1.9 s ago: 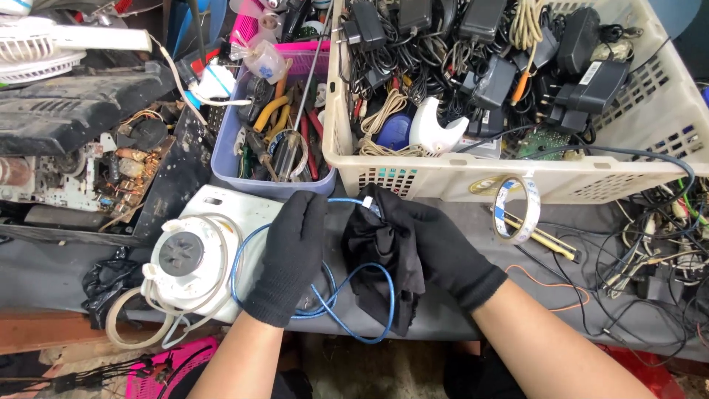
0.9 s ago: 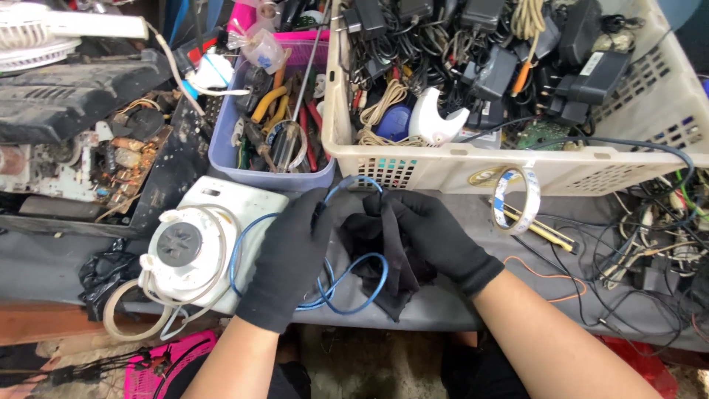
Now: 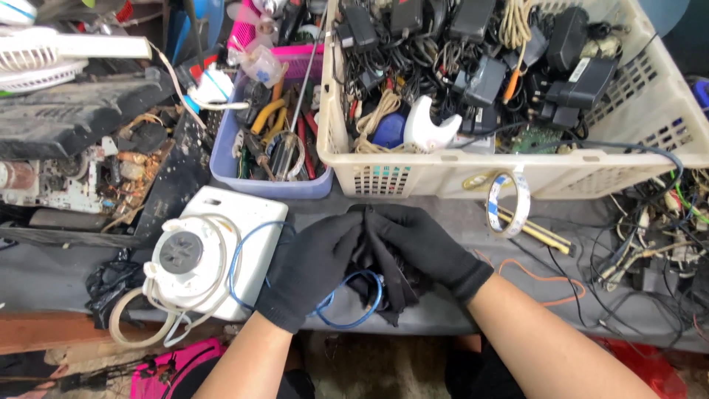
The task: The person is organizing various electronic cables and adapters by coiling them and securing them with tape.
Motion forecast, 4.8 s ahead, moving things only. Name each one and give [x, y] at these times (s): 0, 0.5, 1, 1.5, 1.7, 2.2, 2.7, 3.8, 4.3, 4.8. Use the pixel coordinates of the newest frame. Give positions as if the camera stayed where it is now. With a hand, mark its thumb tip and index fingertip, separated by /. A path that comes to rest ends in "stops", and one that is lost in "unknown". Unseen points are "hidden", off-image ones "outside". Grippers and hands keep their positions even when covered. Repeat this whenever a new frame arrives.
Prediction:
blue USB cable: [330, 295] [341, 220] [344, 213] [356, 217] [330, 283] [355, 200] [336, 289] [362, 206] [365, 212] [361, 203]
black cloth: [383, 266] [381, 266] [374, 253] [383, 263] [383, 263] [385, 257] [386, 265] [392, 259] [394, 267] [394, 261]
left hand: [357, 224]/[367, 212] [350, 215]/[347, 208] [352, 210]/[344, 205] [352, 211]/[346, 218] [357, 209]/[357, 221] [338, 198]/[343, 196] [364, 217]/[368, 214] [360, 210]/[364, 205] [351, 206]/[365, 194] [353, 202]/[359, 208]
right hand: [367, 219]/[358, 223] [361, 221]/[349, 225] [372, 212]/[364, 221] [371, 215]/[368, 231] [367, 211]/[363, 230] [378, 202]/[363, 211] [373, 216]/[365, 228] [386, 201]/[373, 208] [376, 222]/[378, 246] [385, 204]/[376, 213]

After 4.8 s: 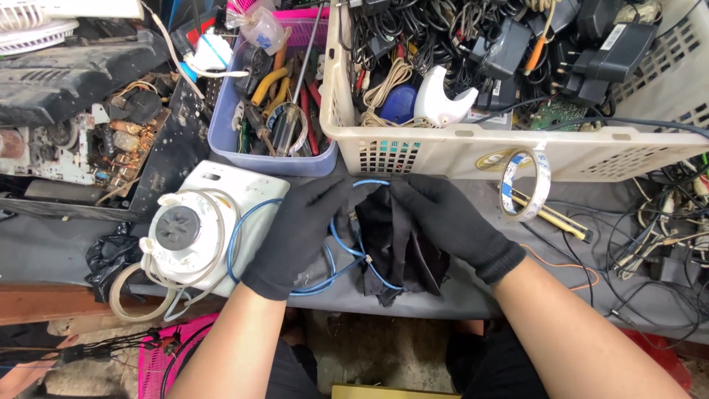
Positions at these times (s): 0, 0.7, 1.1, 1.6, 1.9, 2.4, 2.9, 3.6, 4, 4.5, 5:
blue USB cable: [368, 183] [370, 187] [350, 264] [359, 276] [376, 185] [342, 269] [380, 202] [335, 295] [377, 197] [374, 204] [377, 208]
black cloth: [401, 244] [405, 248] [403, 256] [403, 264] [402, 252] [396, 261] [399, 257] [400, 265] [403, 251] [397, 262] [396, 264]
left hand: [358, 181]/[365, 188] [357, 169]/[362, 181] [377, 191]/[378, 196] [377, 198]/[380, 199] [358, 182]/[364, 185] [373, 195]/[380, 191] [370, 199]/[379, 194] [375, 222]/[372, 215] [364, 198]/[356, 199] [363, 197]/[354, 201] [368, 204]/[364, 203]
right hand: [392, 184]/[383, 193] [395, 187]/[384, 196] [379, 201]/[370, 209] [383, 210]/[376, 224] [395, 181]/[384, 188] [376, 205]/[366, 217] [380, 195]/[370, 208] [386, 220]/[381, 227] [406, 192]/[399, 201] [391, 204]/[391, 214] [393, 211]/[388, 215]

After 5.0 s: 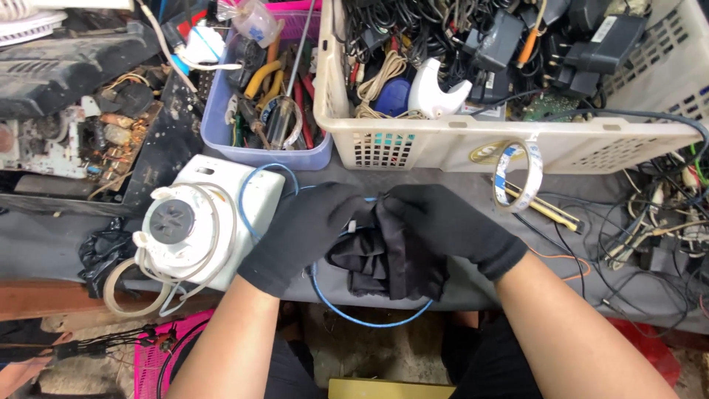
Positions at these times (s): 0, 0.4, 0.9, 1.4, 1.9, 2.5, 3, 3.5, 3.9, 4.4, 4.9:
blue USB cable: [370, 201] [370, 206] [374, 196] [368, 196] [369, 199] [376, 198] [370, 186] [374, 198] [371, 197] [348, 262] [349, 266]
black cloth: [390, 255] [395, 262] [402, 255] [402, 254] [405, 254] [402, 254] stops
left hand: [361, 197]/[357, 196] [362, 196]/[364, 199] [354, 194]/[354, 199] [344, 198]/[354, 193] [348, 191]/[340, 194] [360, 191]/[363, 192] [348, 180]/[355, 181] [345, 198]/[359, 184] [341, 181]/[362, 170] [379, 202]/[378, 199] [377, 199]/[377, 190]
right hand: [386, 202]/[381, 207] [381, 209]/[384, 223] [398, 195]/[396, 209] [388, 205]/[390, 218] [392, 200]/[391, 206] [396, 201]/[393, 205] [401, 198]/[396, 207] [397, 212]/[396, 219] [392, 198]/[389, 214] [383, 203]/[378, 205] [377, 202]/[372, 198]

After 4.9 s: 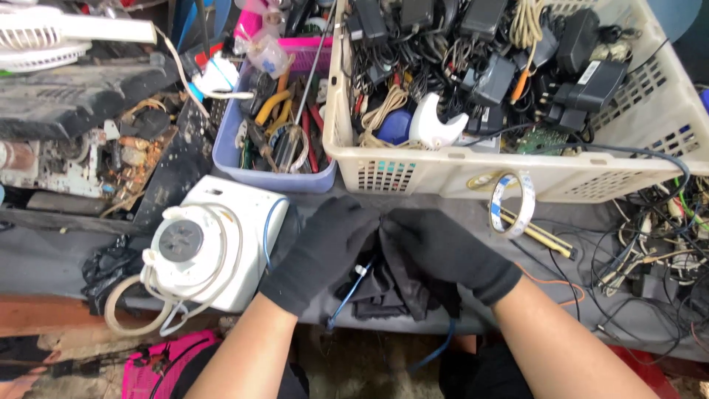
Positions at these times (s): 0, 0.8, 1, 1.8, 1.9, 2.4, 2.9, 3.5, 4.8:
blue USB cable: [351, 288] [358, 292] [373, 212] [371, 226] [358, 291] [376, 231] [378, 230] [360, 296] [377, 232]
left hand: [379, 223]/[380, 214] [373, 227]/[380, 222] [368, 210]/[360, 201] [364, 228]/[368, 217] [364, 228]/[372, 214] [374, 234]/[368, 230] [376, 230]/[370, 224] [386, 244]/[379, 241] [366, 237]/[358, 235]
right hand: [380, 226]/[375, 222] [385, 219]/[382, 222] [398, 209]/[395, 213] [386, 229]/[389, 246] [381, 232]/[384, 247] [384, 230]/[381, 239] [390, 231]/[388, 234] [387, 241]/[383, 246] [385, 234]/[383, 236]

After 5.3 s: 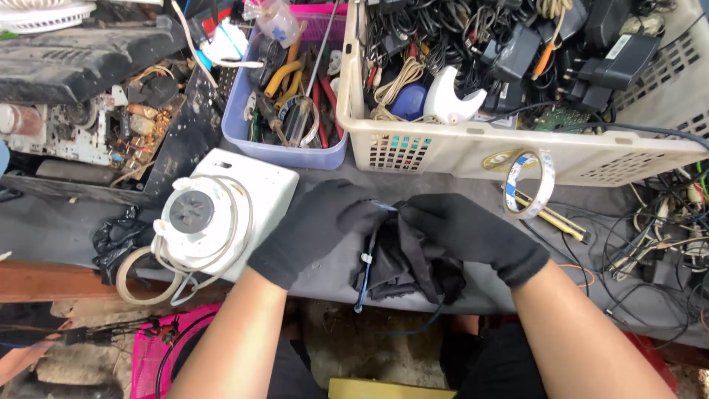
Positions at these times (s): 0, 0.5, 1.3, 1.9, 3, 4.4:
blue USB cable: [383, 206] [365, 268] [362, 295] [362, 299] [335, 256] [418, 233]
black cloth: [405, 262] [403, 255] [395, 242] [400, 244] [424, 181] [409, 201]
left hand: [374, 199]/[370, 199] [383, 186]/[386, 185] [390, 207]/[394, 187] [379, 210]/[384, 189] [329, 153]/[326, 145] [408, 223]/[404, 224]
right hand: [400, 212]/[396, 215] [394, 199]/[387, 210] [380, 180]/[384, 167] [379, 178]/[372, 174] [478, 191]/[466, 189] [462, 144]/[434, 170]

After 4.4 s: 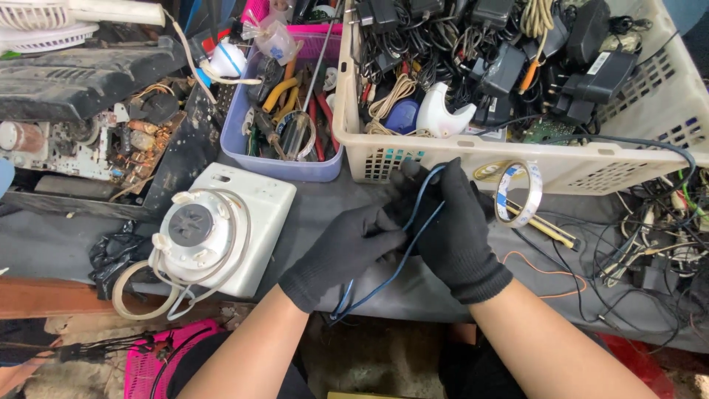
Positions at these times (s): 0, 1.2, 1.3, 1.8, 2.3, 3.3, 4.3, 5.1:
blue USB cable: [412, 242] [396, 247] [391, 238] [383, 239] [393, 227] [390, 233] [418, 186] [383, 193]
left hand: [403, 232]/[399, 233] [386, 247]/[385, 246] [370, 229]/[368, 224] [365, 195]/[363, 185] [372, 177]/[379, 174] [398, 180]/[397, 172] [402, 235]/[403, 256] [370, 193]/[355, 207]
right hand: [453, 156]/[427, 180] [439, 166]/[417, 187] [435, 162]/[418, 186] [372, 200]/[375, 222] [394, 184]/[388, 199] [380, 179]/[370, 202] [403, 191]/[390, 181] [385, 184]/[392, 203]

